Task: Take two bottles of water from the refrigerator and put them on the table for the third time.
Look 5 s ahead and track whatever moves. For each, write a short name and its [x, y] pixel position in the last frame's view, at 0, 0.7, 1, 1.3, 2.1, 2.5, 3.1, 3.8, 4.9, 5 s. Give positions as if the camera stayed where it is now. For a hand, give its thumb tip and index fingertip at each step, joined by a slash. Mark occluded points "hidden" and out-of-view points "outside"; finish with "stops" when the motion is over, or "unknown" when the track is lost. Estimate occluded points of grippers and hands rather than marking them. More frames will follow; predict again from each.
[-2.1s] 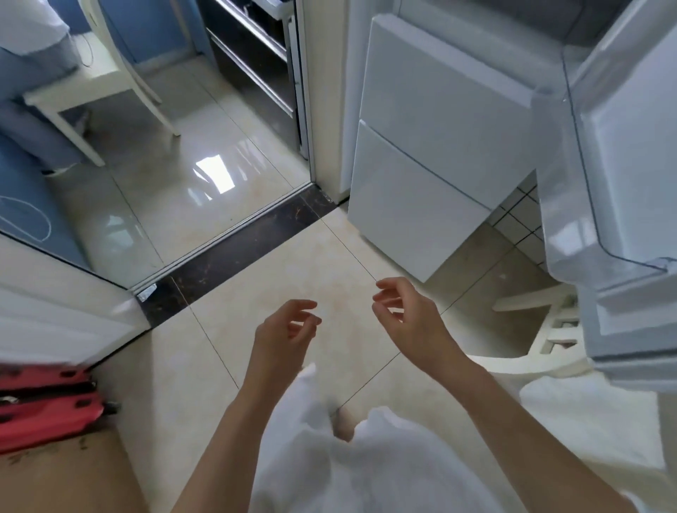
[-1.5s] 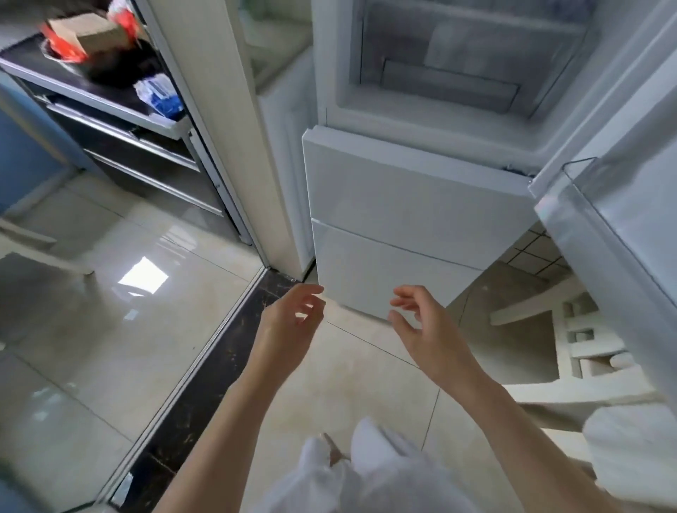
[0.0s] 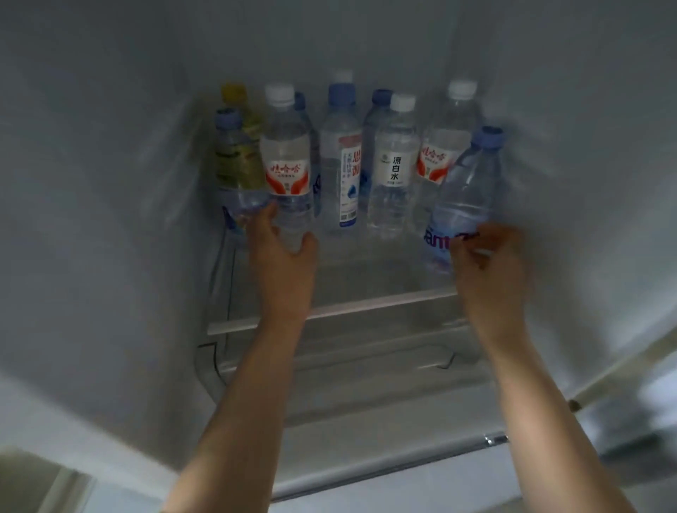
white-capped water bottle with red and white label: [287, 167] [289, 163] [299, 174] [319, 203] [364, 302] outside hidden hidden hidden hidden
purple-tinted Ganten water bottle: [462, 206] [465, 200] [463, 202] [470, 208] [529, 322] outside hidden hidden hidden hidden
left hand: [310, 233]/[279, 203] [323, 202]/[263, 186] [327, 206]/[273, 187] [341, 219]/[293, 191] [402, 339]/[330, 289] outside unknown
right hand: [457, 239]/[473, 231] [429, 229]/[465, 215] [432, 227]/[466, 212] [435, 232]/[472, 214] [468, 345]/[521, 322] outside unknown

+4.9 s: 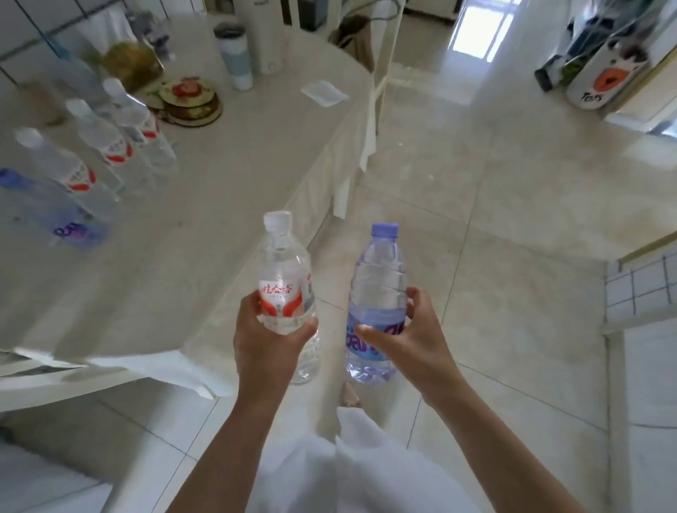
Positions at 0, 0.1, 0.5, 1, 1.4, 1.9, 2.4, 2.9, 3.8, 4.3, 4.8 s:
white-capped water bottle with red and white label: [287, 294] [282, 266] [228, 206] [144, 147] [128, 138] [133, 149] [137, 154] stops
purple-tinted Ganten water bottle: [377, 305] [371, 266] [311, 181] [216, 127] [179, 116] [164, 122] [170, 142] [176, 149] stops
left hand: [318, 321]/[274, 295] [314, 291]/[270, 270] [264, 226]/[222, 220] [187, 164]/[140, 159] [165, 147]/[123, 154] [163, 155]/[122, 164] [162, 156]/[125, 169] [166, 163]/[124, 174] [185, 197]/[176, 190] [291, 244]/[283, 227] [376, 348]/[365, 345]
right hand: [353, 334]/[384, 296] [354, 294]/[379, 259] [302, 207]/[317, 174] [210, 151]/[220, 125] [178, 136]/[184, 122] [167, 140]/[166, 122] [164, 148]/[174, 152] [173, 157]/[177, 155] [220, 169]/[214, 160] [296, 196]/[285, 191] [360, 295]/[343, 296]

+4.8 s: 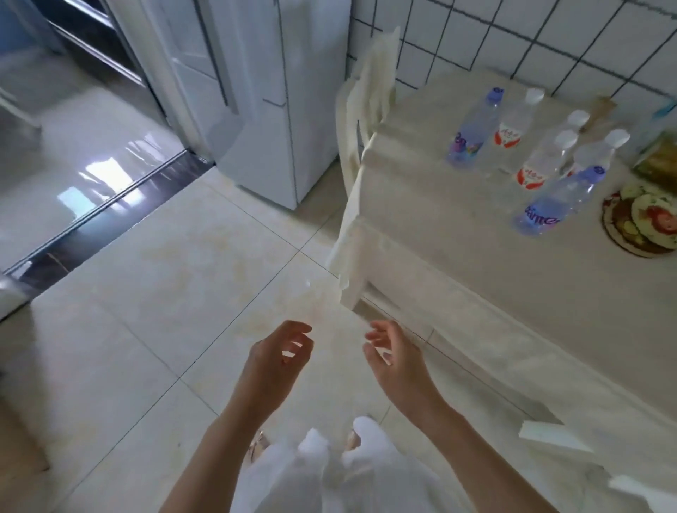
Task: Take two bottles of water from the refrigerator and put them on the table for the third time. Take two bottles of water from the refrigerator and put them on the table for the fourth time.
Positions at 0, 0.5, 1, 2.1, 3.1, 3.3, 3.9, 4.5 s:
left hand: [307, 347]/[312, 334] [31, 384]/[25, 370] outside [42, 12]/outside outside outside outside outside
right hand: [364, 343]/[366, 324] [106, 343]/[111, 324] [57, 263]/[61, 244] [82, 1]/outside outside outside outside outside

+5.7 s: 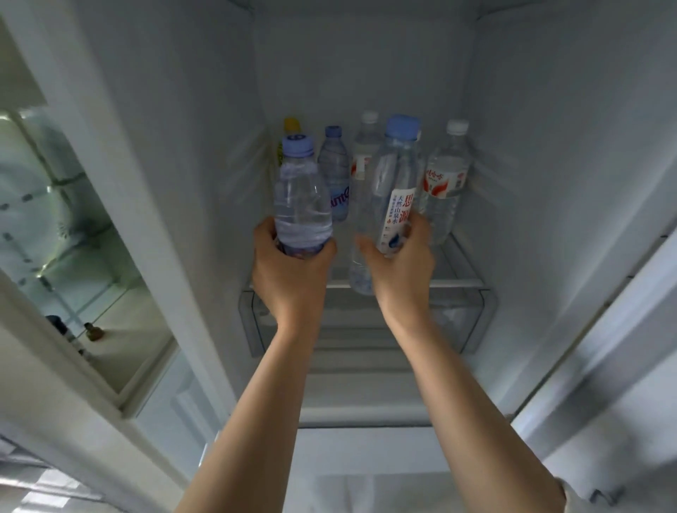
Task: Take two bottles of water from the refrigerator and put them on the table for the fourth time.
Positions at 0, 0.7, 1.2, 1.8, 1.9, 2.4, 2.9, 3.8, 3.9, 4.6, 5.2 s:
purple-tinted Ganten water bottle: [301, 206] [308, 485] outside hidden hidden hidden hidden hidden hidden outside outside
clear blue-capped water bottle with vertical label: [387, 205] outside hidden hidden hidden hidden hidden hidden hidden outside outside
left hand: [332, 237]/[287, 218] outside/[298, 448] outside unknown
right hand: [359, 235]/[393, 211] outside unknown

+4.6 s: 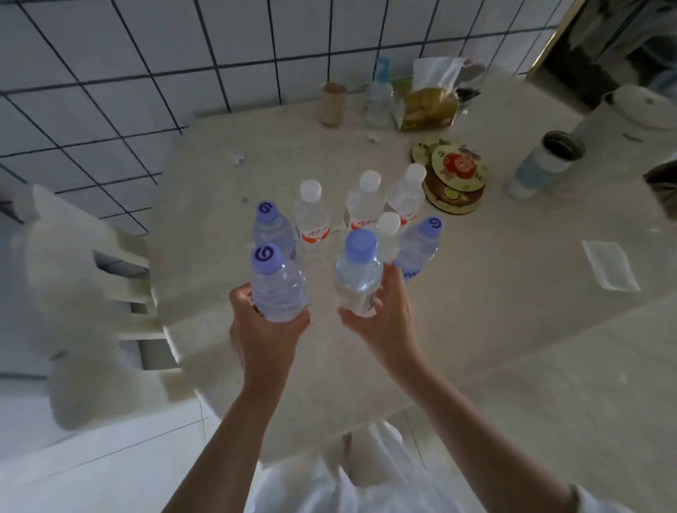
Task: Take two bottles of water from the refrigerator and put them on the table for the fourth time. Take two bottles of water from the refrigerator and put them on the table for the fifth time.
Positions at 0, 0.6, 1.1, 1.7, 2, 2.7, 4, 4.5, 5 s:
purple-tinted Ganten water bottle: [277, 288] [281, 257] [280, 266] [277, 267] [281, 271] [295, 302] hidden hidden hidden
clear blue-capped water bottle with vertical label: [359, 275] [325, 248] [324, 247] [321, 246] [323, 252] [333, 281] hidden hidden hidden
left hand: [309, 308]/[265, 295] [305, 282]/[270, 262] [306, 287]/[268, 273] [307, 287]/[269, 275] [309, 288]/[273, 280] [329, 416]/[321, 399] unknown
right hand: [343, 314]/[366, 269] [311, 278]/[335, 256] [311, 279]/[331, 252] [309, 279]/[328, 243] [320, 289]/[338, 259] [381, 402]/[383, 370] outside outside outside

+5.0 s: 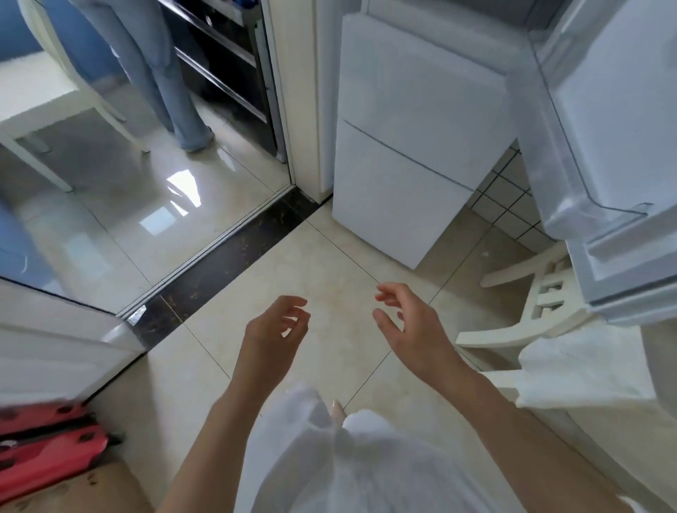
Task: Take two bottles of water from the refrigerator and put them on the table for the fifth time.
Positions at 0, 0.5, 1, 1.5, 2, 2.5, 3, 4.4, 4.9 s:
white-capped water bottle with black-lettered white label: hidden hidden outside outside outside outside outside outside [419, 86]
white-capped water bottle with red and white label: hidden hidden outside outside outside outside outside outside [412, 90]
left hand: [302, 320]/[307, 309] [309, 146]/[315, 137] [370, 2]/outside outside outside outside outside outside [383, 71]/[408, 54]
right hand: [375, 310]/[375, 287] [371, 136]/[379, 126] outside outside outside outside outside outside [379, 72]/[402, 84]

